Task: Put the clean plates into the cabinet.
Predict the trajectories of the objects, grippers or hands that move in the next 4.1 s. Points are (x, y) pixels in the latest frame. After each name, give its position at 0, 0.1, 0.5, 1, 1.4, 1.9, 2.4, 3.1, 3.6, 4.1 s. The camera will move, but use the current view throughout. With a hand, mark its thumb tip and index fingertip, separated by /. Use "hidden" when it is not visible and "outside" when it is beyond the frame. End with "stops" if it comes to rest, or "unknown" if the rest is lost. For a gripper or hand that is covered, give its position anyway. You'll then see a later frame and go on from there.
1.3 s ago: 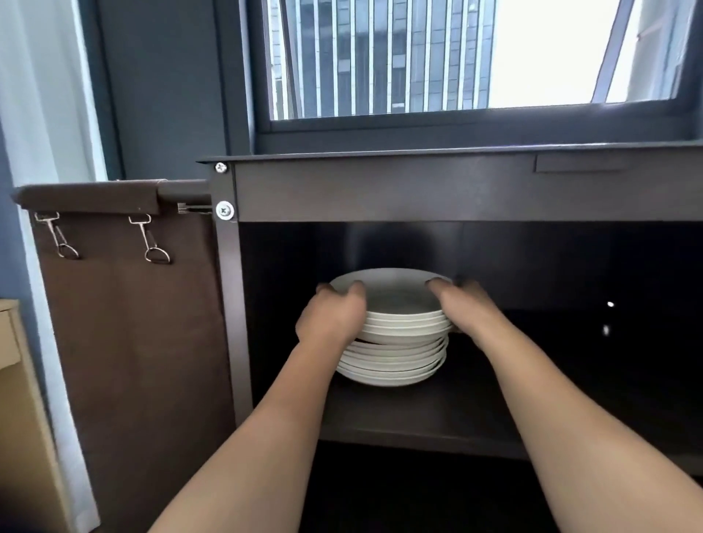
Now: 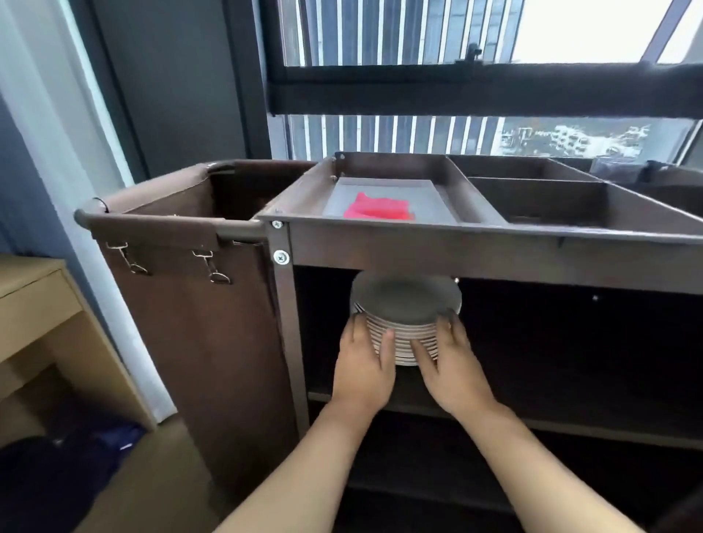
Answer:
left hand: (392, 326)/(366, 311) (386, 324)/(363, 312) (207, 280)/(193, 263) unknown
right hand: (413, 339)/(436, 309) (413, 342)/(425, 315) (321, 270)/(332, 256) unknown

